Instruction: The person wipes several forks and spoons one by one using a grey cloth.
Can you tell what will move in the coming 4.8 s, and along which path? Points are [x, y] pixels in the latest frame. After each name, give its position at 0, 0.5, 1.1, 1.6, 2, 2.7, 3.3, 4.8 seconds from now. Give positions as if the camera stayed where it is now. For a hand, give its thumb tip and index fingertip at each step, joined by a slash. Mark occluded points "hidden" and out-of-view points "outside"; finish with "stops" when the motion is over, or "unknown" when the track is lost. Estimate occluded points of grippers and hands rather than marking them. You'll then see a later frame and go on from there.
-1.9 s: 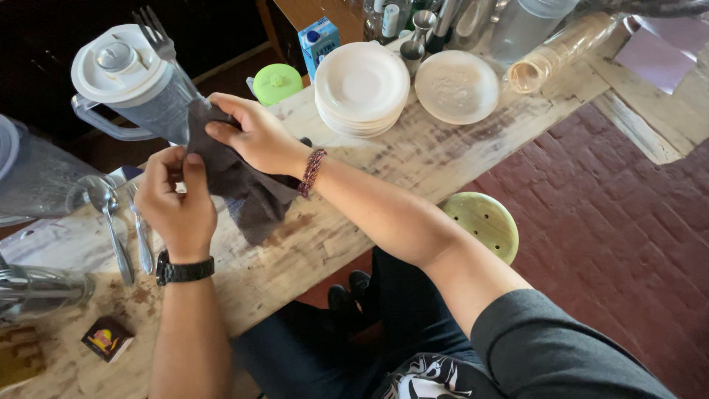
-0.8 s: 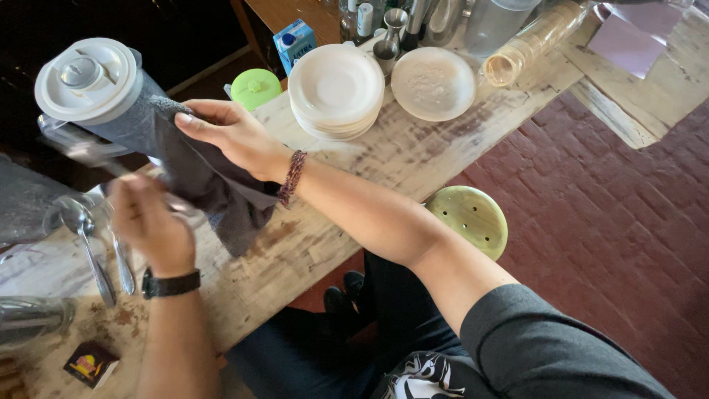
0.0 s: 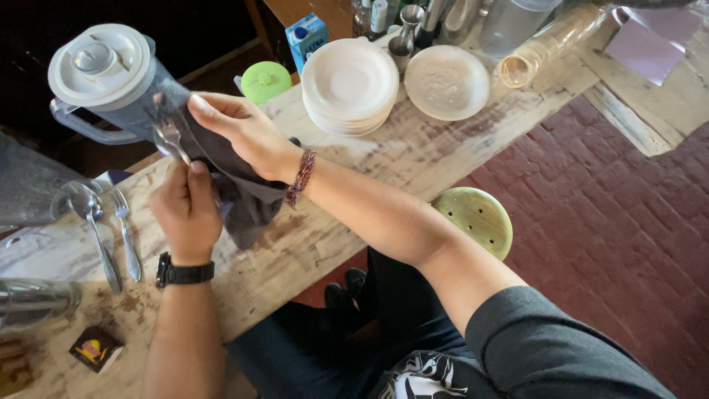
metal fork: [181, 150] [202, 158] [205, 153] [203, 151] [196, 157] [207, 157] [205, 152] [185, 166]
left hand: [195, 162]/[201, 186] [212, 164]/[209, 190] [216, 165]/[209, 197] [212, 164]/[214, 190] [208, 161]/[210, 187] [216, 164]/[210, 188] [214, 161]/[209, 184] [193, 184]/[193, 198]
right hand: [194, 102]/[170, 103] [184, 124]/[181, 113] [191, 104]/[190, 108] [188, 106]/[191, 119] [182, 116]/[177, 129] [188, 116]/[192, 115] [187, 106]/[192, 118] [201, 95]/[203, 101]

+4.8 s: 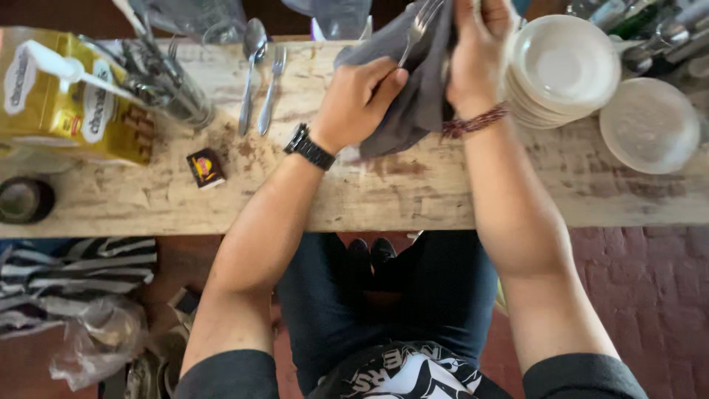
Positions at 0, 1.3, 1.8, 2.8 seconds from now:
grey cloth: [412, 94] [382, 82] [381, 80] [380, 85]
metal fork: [408, 50] [239, 64] [232, 64] [231, 71]
left hand: [403, 72]/[388, 85] [248, 79]/[246, 85] [252, 78]/[248, 85] [260, 84]/[248, 90]
right hand: outside outside/[419, 19] outside/[421, 14] outside/[426, 21]

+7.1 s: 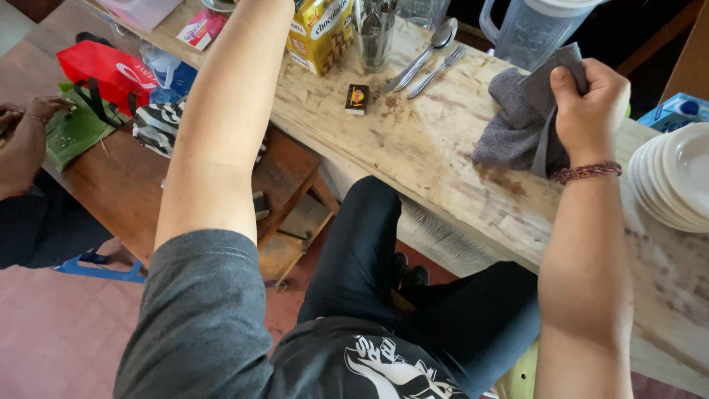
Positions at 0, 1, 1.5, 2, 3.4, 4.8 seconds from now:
grey cloth: [530, 116] [526, 122] [526, 123] [541, 123] hidden [583, 141]
metal fork: hidden hidden hidden [583, 41] hidden [608, 101]
right hand: [556, 74]/[562, 84] [555, 81]/[561, 90] [563, 87]/[573, 104] [597, 60]/[589, 90] unknown

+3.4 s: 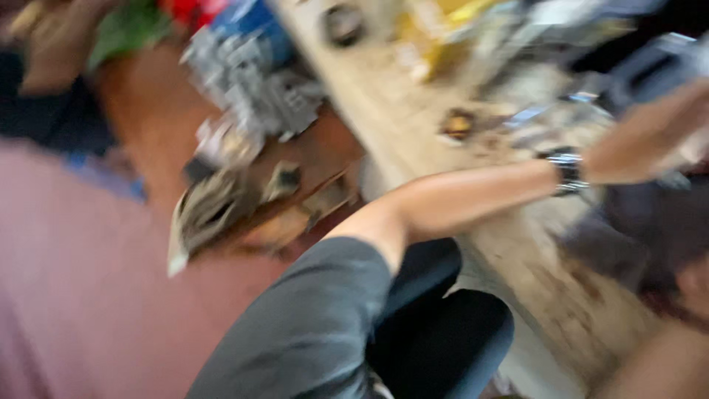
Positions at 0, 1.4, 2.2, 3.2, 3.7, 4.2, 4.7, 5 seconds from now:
left hand: [704, 138]/outside outside outside outside outside outside outside outside

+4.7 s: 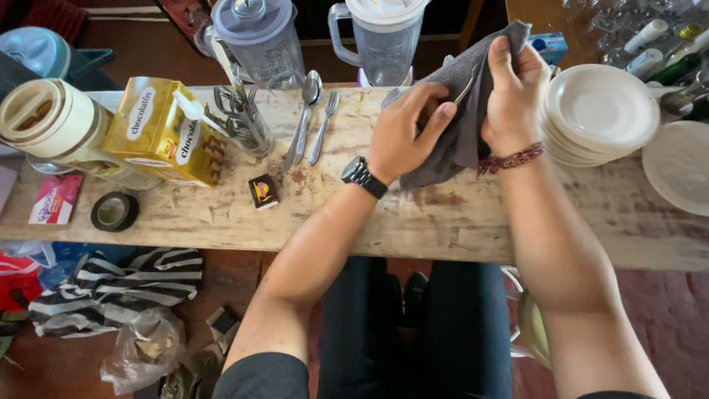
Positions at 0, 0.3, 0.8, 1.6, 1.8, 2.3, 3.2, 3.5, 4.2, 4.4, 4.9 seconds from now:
grey cloth: [460, 122] [449, 120] [456, 130] [438, 136] [440, 124] [424, 132] [409, 154] [411, 143] [424, 145] [429, 138] [421, 134]
metal fork: [464, 90] [461, 94] [457, 102] [456, 51] [476, 41] [451, 36] [393, 79] [346, 67] [422, 101] stops
left hand: [452, 107]/[446, 99] [441, 99]/[426, 71] [450, 110]/[432, 120] [439, 97]/[428, 104] [443, 105]/[423, 84] [434, 110]/[412, 69] [394, 97]/[392, 83] [349, 63]/[357, 59] [420, 114]/[415, 114] [423, 115]/[420, 110] [411, 101]/[397, 78]
right hand: [495, 41]/[491, 62] [467, 59]/[459, 65] [495, 48]/[482, 58] [451, 67]/[442, 71] [462, 60]/[451, 66] [433, 76]/[435, 84] [410, 101]/[418, 100] [416, 100]/[421, 101] [434, 74]/[434, 81] [450, 63]/[451, 74] [449, 63]/[445, 69]

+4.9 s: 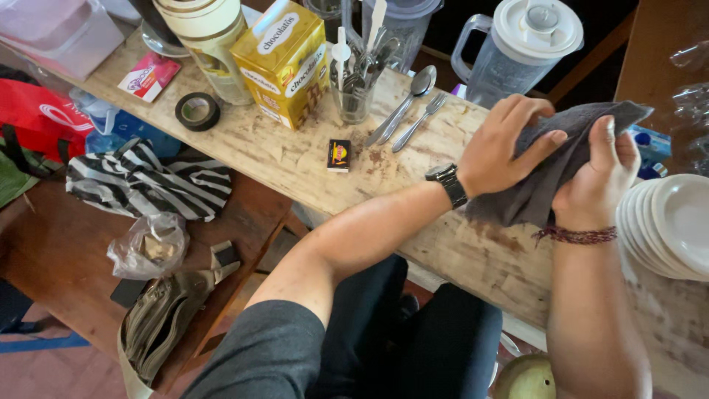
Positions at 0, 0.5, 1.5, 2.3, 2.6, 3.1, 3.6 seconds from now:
grey cloth: [543, 172] [553, 170] [568, 176] [559, 205] [541, 204] [520, 197] [518, 196]
metal fork: [569, 143] [570, 144] [644, 114] [578, 126] [517, 79] [449, 104] [444, 115]
left hand: [560, 136]/[554, 109] [557, 155]/[532, 158] [600, 151]/[592, 113] [571, 124]/[573, 125] [500, 38]/[504, 56] [442, 103]/[442, 104] [432, 108]/[430, 112]
right hand: [605, 117]/[596, 121] [639, 116]/[627, 122] [634, 119]/[622, 119] [563, 145]/[574, 146] [530, 164]/[541, 157] [528, 154]/[536, 148] [528, 157]/[537, 150]

